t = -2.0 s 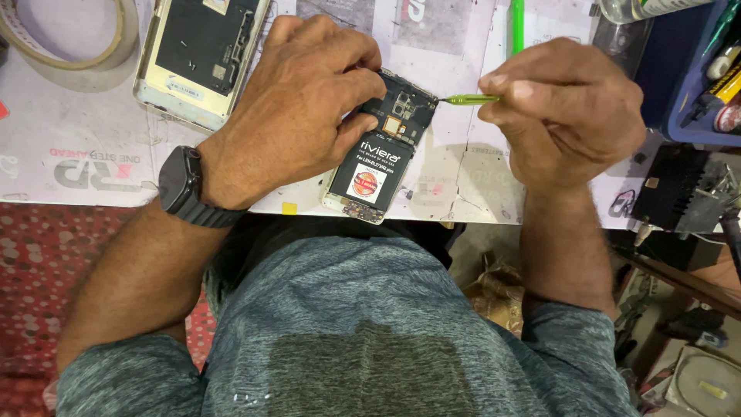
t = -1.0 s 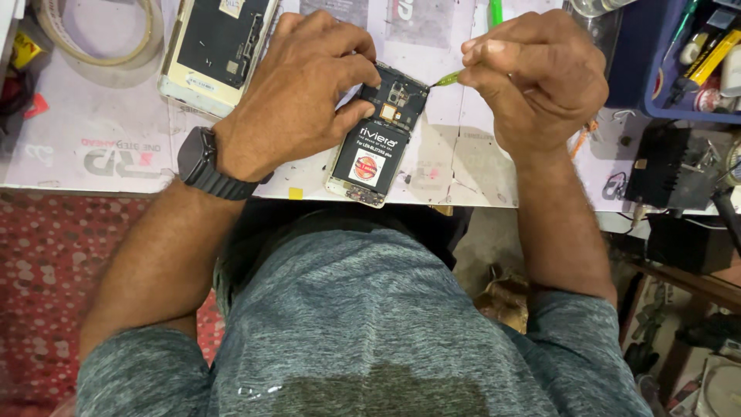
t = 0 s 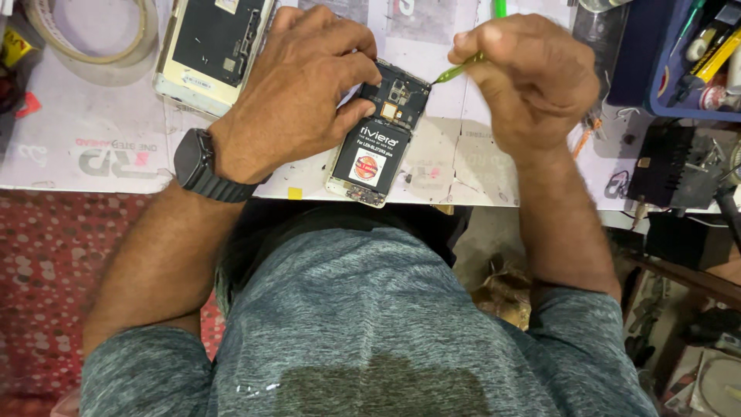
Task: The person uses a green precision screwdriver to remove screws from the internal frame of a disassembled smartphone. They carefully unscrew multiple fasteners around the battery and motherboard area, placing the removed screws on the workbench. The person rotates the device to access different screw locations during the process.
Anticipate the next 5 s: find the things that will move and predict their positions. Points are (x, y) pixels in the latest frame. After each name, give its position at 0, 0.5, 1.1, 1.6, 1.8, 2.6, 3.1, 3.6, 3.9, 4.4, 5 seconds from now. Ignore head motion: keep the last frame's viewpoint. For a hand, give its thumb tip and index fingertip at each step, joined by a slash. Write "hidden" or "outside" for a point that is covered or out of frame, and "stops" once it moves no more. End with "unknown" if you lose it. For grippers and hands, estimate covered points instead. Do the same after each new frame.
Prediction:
left hand: (370, 108)/(369, 87) (373, 108)/(370, 86) (376, 110)/(374, 89) (375, 110)/(377, 88) (372, 110)/(376, 87) (371, 110)/(374, 87) (369, 112)/(374, 88) (369, 110)/(373, 86) (366, 108)/(370, 82) (365, 104)/(368, 81) (338, 49)/(322, 59)
right hand: (459, 65)/(484, 37) (465, 75)/(493, 42) (471, 70)/(496, 39) (479, 76)/(503, 39) (481, 65)/(506, 33) (474, 72)/(494, 37) (474, 73)/(496, 42) (477, 61)/(496, 32) (472, 66)/(500, 27) (474, 59)/(490, 33) (473, 65)/(494, 34)

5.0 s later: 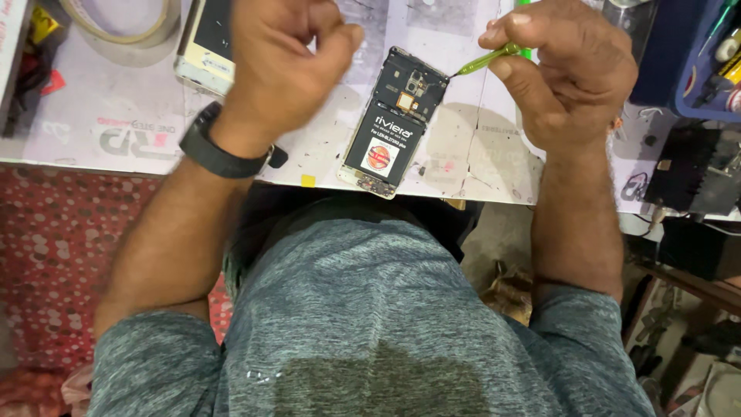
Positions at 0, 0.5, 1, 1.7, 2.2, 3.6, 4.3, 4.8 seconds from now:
green precision screwdriver: (491, 57) (497, 49) (497, 44) (498, 52) (491, 38) outside outside (567, 3)
left hand: (357, 39)/(340, 49) outside outside outside (405, 65)/(418, 41) (466, 53)/(483, 36) outside (225, 36)/(223, 38)
right hand: (491, 60)/(516, 28) (500, 46)/(520, 13) (496, 53)/(522, 14) (493, 54)/(519, 22) (486, 44)/outside outside outside outside

